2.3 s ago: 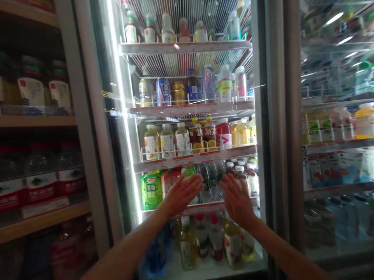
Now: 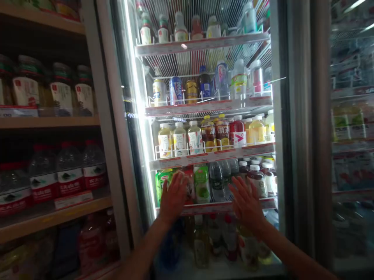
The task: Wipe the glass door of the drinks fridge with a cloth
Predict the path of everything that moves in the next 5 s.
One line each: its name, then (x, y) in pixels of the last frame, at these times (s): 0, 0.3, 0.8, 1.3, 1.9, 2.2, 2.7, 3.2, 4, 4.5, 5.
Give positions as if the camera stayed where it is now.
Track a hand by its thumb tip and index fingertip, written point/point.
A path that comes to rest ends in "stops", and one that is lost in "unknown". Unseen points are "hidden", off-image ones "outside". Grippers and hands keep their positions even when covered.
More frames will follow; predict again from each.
small beige cloth: (183, 179) (194, 178) (210, 181) (227, 188) (232, 174) (216, 163) (288, 163) (263, 174) (294, 177) (271, 186) (281, 152)
left hand: (186, 190)/(189, 178) (198, 187)/(202, 175) (211, 197)/(217, 187) (227, 198)/(235, 189) (235, 181)/(241, 171) (216, 185)/(213, 167) (206, 192)/(200, 175) stops
right hand: (236, 197)/(228, 183) (237, 197)/(229, 183) (243, 198)/(237, 183) (253, 196)/(249, 181) (254, 194)/(250, 179) (220, 184)/(218, 168) (267, 178)/(271, 166) (264, 188)/(263, 175) (273, 195)/(278, 181) (265, 197)/(270, 184) (264, 173)/(267, 158)

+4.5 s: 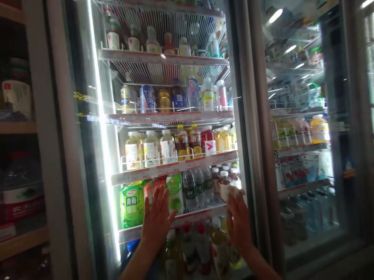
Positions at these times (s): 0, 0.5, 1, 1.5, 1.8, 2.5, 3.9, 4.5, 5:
small beige cloth: (235, 193) (240, 162) (220, 163) (226, 154) (227, 154) (211, 153) (170, 162) (154, 175) (202, 155)
left hand: (175, 207)/(168, 190) (174, 207)/(168, 190) (165, 195)/(156, 177) (164, 193)/(155, 175) (164, 193)/(154, 175) (164, 193)/(154, 176) (152, 192)/(141, 174) stops
right hand: (231, 205)/(234, 192) (228, 181)/(230, 168) (223, 177)/(219, 163) (221, 175)/(219, 160) (218, 176)/(217, 162) (212, 175)/(207, 160) (178, 178)/(167, 165) (174, 180)/(159, 171) unknown

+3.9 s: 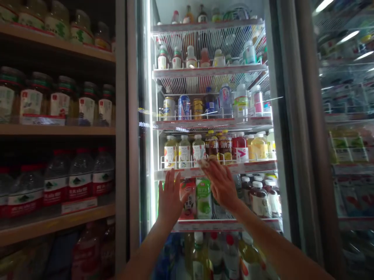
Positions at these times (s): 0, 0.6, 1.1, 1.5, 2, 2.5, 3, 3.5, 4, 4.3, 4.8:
small beige cloth: (206, 163) (191, 173) (238, 159) (279, 147) (272, 143) (268, 140) (240, 136) (212, 152) (207, 156) (222, 144) (213, 147)
left hand: (188, 188)/(180, 171) (187, 189)/(179, 173) (188, 189)/(179, 173) (187, 171)/(172, 155) (185, 173)/(172, 156) (185, 174)/(173, 157) (184, 174)/(172, 157) (184, 175)/(173, 157) (185, 175)/(174, 158) (187, 172)/(181, 156) (222, 161)/(222, 149)
right hand: (212, 179)/(204, 166) (208, 181)/(197, 170) unknown

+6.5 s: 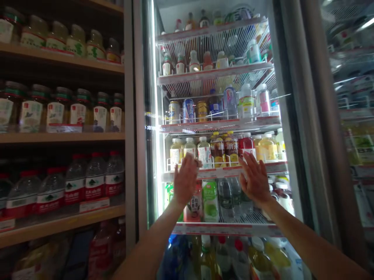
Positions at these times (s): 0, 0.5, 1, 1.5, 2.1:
small beige cloth: (192, 159) (199, 154) (191, 145) (165, 145) (199, 157)
left hand: (188, 171)/(189, 158) (198, 166)/(200, 153) (193, 160)/(193, 147) (179, 155)/(177, 143) (193, 167)/(196, 154)

